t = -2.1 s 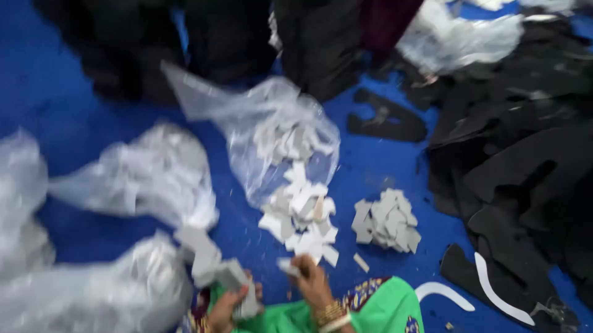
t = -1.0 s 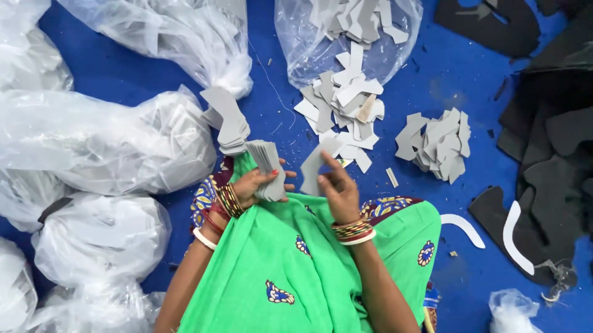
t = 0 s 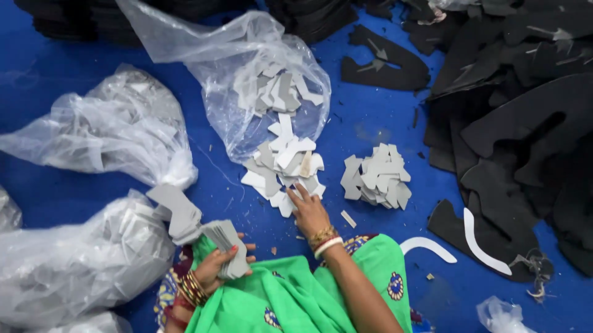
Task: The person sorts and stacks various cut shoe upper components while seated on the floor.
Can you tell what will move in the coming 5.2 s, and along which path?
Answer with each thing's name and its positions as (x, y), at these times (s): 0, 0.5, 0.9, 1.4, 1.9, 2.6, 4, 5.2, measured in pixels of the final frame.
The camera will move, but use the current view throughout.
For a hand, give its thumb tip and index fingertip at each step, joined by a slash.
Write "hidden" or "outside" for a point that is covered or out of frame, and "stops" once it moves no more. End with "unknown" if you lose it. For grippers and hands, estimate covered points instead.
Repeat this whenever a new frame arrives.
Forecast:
stack of grey cut pieces: (228, 248) (229, 244) (231, 242) (228, 242) (233, 237) (281, 238) (229, 246) (225, 243)
grey L-shaped cut piece: hidden (289, 195) (263, 212) (232, 236) hidden hidden hidden hidden
left hand: (235, 244)/(243, 234) (238, 244)/(246, 233) (237, 243)/(247, 230) (237, 244)/(247, 232) (244, 241)/(248, 226) (291, 245)/(296, 235) (238, 241)/(243, 229) (237, 248)/(250, 233)
right hand: (296, 213)/(290, 189) (292, 208)/(289, 203) (273, 223)/(273, 205) (249, 248)/(237, 231) (294, 202)/(301, 188) (329, 203)/(326, 199) (313, 208)/(316, 205) (291, 206)/(280, 195)

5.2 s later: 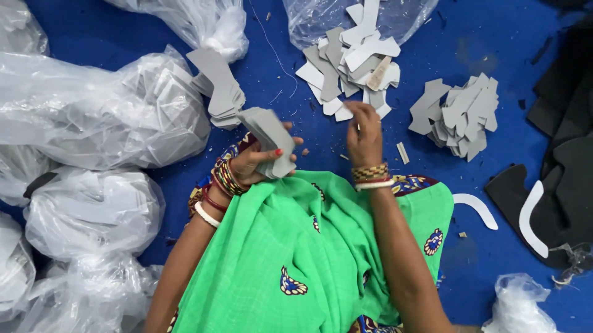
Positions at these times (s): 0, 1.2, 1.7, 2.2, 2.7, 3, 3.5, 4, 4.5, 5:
stack of grey cut pieces: (271, 142) (265, 159) (268, 160) (268, 144) (282, 138) (283, 142) (269, 134) stops
bunch of loose grey cut pieces: hidden outside outside (357, 62) (350, 57) stops
pale grey L-shaped cut piece: hidden hidden hidden hidden (343, 112) (343, 116) (514, 82) hidden hidden hidden
pale grey L-shaped cut piece: hidden hidden hidden hidden hidden hidden (346, 122) (341, 114) (501, 69) hidden
left hand: (284, 152)/(299, 139) (275, 161)/(281, 148) (278, 173)/(284, 161) (276, 149)/(281, 137) (295, 143)/(300, 131) (295, 148)/(300, 137) (283, 140)/(288, 129) stops
right hand: (355, 123)/(347, 105) outside outside (382, 30)/(396, 8) (346, 129)/(360, 117) (338, 120)/(360, 106) (493, 100)/(503, 101) (337, 117)/(350, 95) (477, 116)/(483, 104) (385, 119)/(387, 116)

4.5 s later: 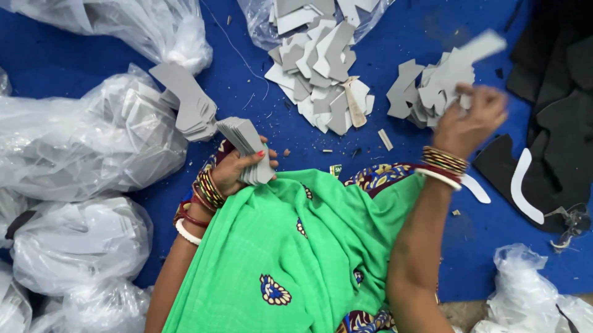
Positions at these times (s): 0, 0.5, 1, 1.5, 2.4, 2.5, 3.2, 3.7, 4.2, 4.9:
stack of grey cut pieces: (248, 150) (248, 149) (247, 152) (246, 149) (242, 145) (242, 148) (242, 147) (242, 149) (239, 147) (236, 143)
tan tapered scrap: (355, 105) (355, 105) (347, 99) (410, 153) (553, 276) stops
grey L-shaped cut piece: hidden hidden hidden (339, 114) (253, 137) (251, 141) hidden hidden hidden hidden
grey L-shaped cut piece: hidden hidden hidden hidden (328, 97) (328, 97) (327, 99) (328, 99) (338, 94) (244, 138)
left hand: (262, 154)/(267, 142) (262, 154)/(268, 141) (259, 155)/(265, 142) (258, 152)/(264, 138) (252, 147)/(263, 133) (250, 147)/(260, 130) (251, 146)/(260, 135) (250, 148)/(261, 136) (249, 147)/(260, 136) (248, 150)/(256, 128)
right hand: (457, 104)/(462, 92) (365, 115)/(367, 112) (338, 113)/(345, 101) (414, 103)/(414, 86) (267, 168)/(267, 167) (266, 175)/(265, 171) (310, 115)/(320, 97) (309, 115)/(321, 107) (337, 107)/(336, 92) (277, 170)/(262, 144)

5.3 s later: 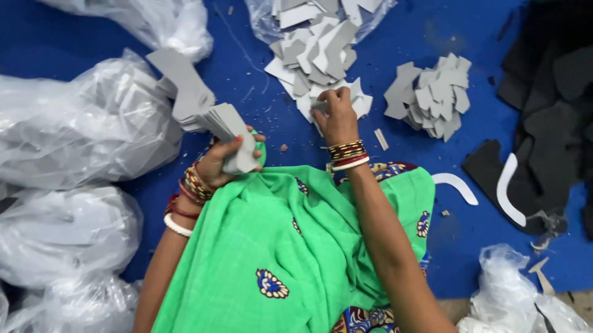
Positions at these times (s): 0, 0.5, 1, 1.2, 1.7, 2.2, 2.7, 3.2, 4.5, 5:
stack of grey cut pieces: (233, 137) (234, 138) (230, 137) (229, 140) (227, 139) (227, 141) (238, 142) (248, 138) (226, 133) (227, 134)
grey L-shaped cut piece: (326, 100) (442, 84) hidden hidden hidden hidden hidden hidden hidden hidden
pale grey L-shaped cut piece: hidden (338, 122) (335, 120) (366, 109) hidden hidden hidden hidden hidden hidden
grey L-shaped cut piece: hidden (330, 101) (330, 101) (330, 101) (330, 101) (330, 103) (397, 88) hidden hidden hidden
left hand: (240, 141)/(250, 131) (240, 140)/(252, 130) (238, 138)/(250, 132) (237, 138)/(250, 133) (236, 140)/(249, 133) (236, 141)/(248, 134) (237, 146)/(256, 142) (260, 139)/(271, 134) (235, 134)/(245, 127) (235, 134)/(247, 127)
right hand: (316, 112)/(324, 98) (448, 120)/(451, 102) (323, 134)/(331, 123) (379, 125)/(377, 114) (369, 102)/(366, 94) (331, 117)/(327, 109) (388, 109)/(390, 95) (334, 106)/(332, 98) (446, 102)/(461, 90) (342, 120)/(352, 109)

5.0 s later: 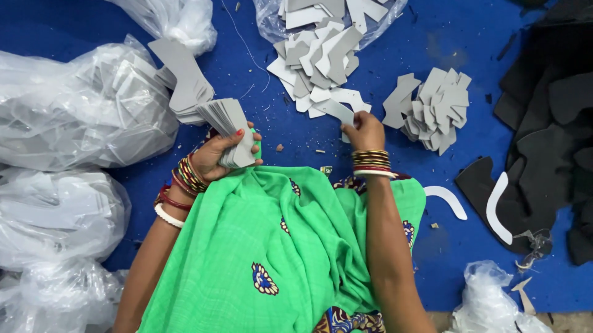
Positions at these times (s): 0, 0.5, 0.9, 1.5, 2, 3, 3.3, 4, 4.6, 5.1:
grey L-shaped cut piece: (337, 112) (450, 97) hidden hidden hidden hidden hidden hidden hidden hidden
pale grey L-shaped cut piece: (347, 96) (347, 96) (347, 96) (345, 111) hidden hidden hidden hidden hidden hidden
grey L-shaped cut piece: hidden hidden hidden hidden hidden (341, 100) (438, 97) hidden hidden hidden
grey L-shaped cut piece: hidden hidden hidden hidden hidden (314, 89) (314, 89) (304, 99) (244, 133) hidden
grey L-shaped cut piece: hidden hidden hidden hidden hidden hidden hidden hidden (322, 89) (439, 88)
left hand: (239, 132)/(251, 126) (243, 133)/(254, 127) (242, 133)/(254, 127) (244, 135)/(254, 129) (244, 134)/(255, 128) (242, 131)/(253, 124) (243, 130)/(254, 124) (243, 130)/(255, 121) (251, 143)/(255, 123) (247, 136)/(255, 123)
right hand: (344, 127)/(354, 117) (433, 108)/(442, 99) (382, 103)/(387, 98) (363, 121)/(369, 117) (336, 99)/(350, 88) (346, 110)/(350, 110) (423, 111)/(445, 107) (308, 126)/(309, 113) (320, 115)/(331, 103) (422, 101)/(439, 94)

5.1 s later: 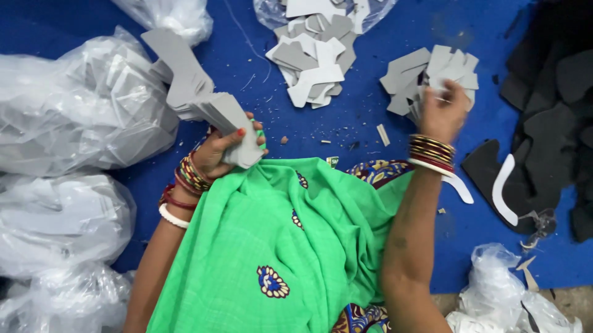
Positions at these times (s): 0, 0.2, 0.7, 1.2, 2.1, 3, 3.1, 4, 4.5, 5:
stack of grey cut pieces: (233, 128) (232, 132) (230, 129) (227, 126) (224, 128) (218, 134) (232, 133) (221, 133) (229, 134) (233, 133)
pale grey L-shaped cut piece: (313, 81) (313, 81) (305, 78) (252, 119) (247, 120) hidden hidden hidden hidden hidden
grey L-shaped cut piece: hidden hidden hidden (295, 70) (277, 97) hidden hidden hidden hidden hidden
grey L-shaped cut piece: hidden hidden hidden hidden hidden hidden hidden (299, 78) (300, 77) (313, 127)
left hand: (243, 132)/(251, 117) (244, 139)/(249, 120) (243, 133)/(249, 118) (243, 134)/(251, 122) (242, 142)/(249, 119) (241, 145)/(247, 108) (243, 145)/(252, 116) (237, 138)/(246, 120) (242, 138)/(251, 122) (247, 137)/(254, 121)
right hand: (425, 90)/(443, 82) (302, 90)/(315, 95) (288, 97)/(307, 97) (262, 149)/(264, 144) (293, 125)/(299, 113) (274, 139)/(268, 139) (263, 145)/(261, 144) (374, 110)/(380, 99) (306, 97)/(318, 74) (310, 129)/(321, 117)

